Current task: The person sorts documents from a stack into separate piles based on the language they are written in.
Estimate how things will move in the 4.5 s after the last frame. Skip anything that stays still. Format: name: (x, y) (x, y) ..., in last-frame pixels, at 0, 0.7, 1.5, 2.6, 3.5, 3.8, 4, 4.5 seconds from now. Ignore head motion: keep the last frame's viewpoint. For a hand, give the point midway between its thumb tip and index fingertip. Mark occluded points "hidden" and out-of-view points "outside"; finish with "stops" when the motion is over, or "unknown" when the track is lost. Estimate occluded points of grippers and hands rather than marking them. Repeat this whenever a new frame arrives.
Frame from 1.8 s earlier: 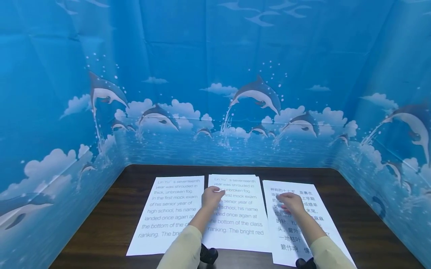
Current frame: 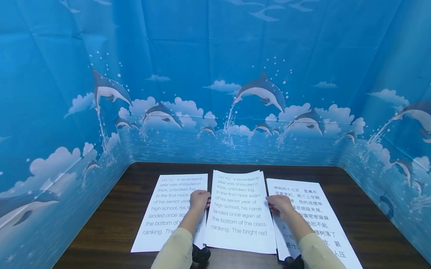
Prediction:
white sheet with English text: (239, 208) (240, 209) (243, 206) (236, 204) (236, 202) (232, 200) (229, 199) (216, 198)
left hand: (203, 193) (206, 199) (206, 196) (204, 195) (203, 190) (199, 189) (195, 190) (181, 190)
right hand: (263, 200) (262, 202) (264, 198) (259, 198) (257, 192) (254, 191) (251, 191) (239, 190)

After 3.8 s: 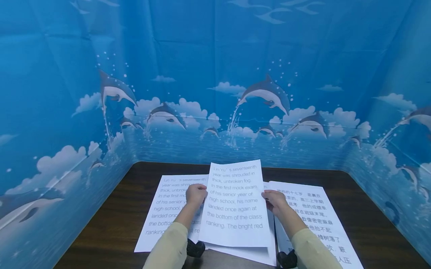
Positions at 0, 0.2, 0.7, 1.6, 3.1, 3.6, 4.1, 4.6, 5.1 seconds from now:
white sheet with English text: (235, 202) (232, 200) (219, 199) (198, 203) (183, 208) stops
left hand: (202, 190) (198, 190) (184, 191) (162, 193) (148, 198) (147, 201) (146, 199) (147, 197) (157, 194)
right hand: (257, 193) (254, 193) (242, 192) (221, 194) (206, 200) (207, 201) (208, 201) (212, 200) (220, 197)

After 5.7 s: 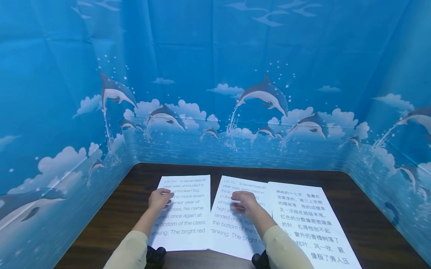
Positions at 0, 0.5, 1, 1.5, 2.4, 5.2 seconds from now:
left hand: (166, 193) (174, 192) (184, 190) (195, 193) (210, 196) (211, 200)
right hand: (228, 195) (238, 195) (248, 195) (256, 196) (269, 200) unknown

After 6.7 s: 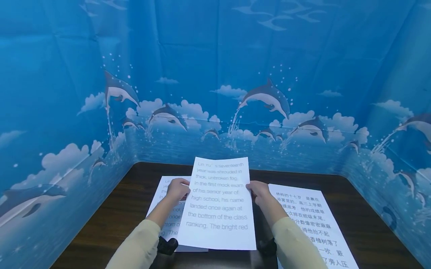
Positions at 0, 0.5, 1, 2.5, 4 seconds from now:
white sheet with English text: (220, 201) (208, 202) (200, 203) (185, 211) (181, 212)
left hand: (185, 187) (172, 188) (165, 189) (150, 197) unknown
right hand: (242, 185) (230, 185) (223, 185) (209, 193) unknown

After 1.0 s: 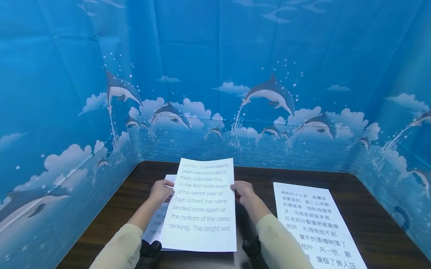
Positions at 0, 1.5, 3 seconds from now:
white sheet with English text: (203, 203) (188, 211) (184, 211)
left hand: (169, 188) (154, 196) unknown
right hand: (226, 184) (212, 192) unknown

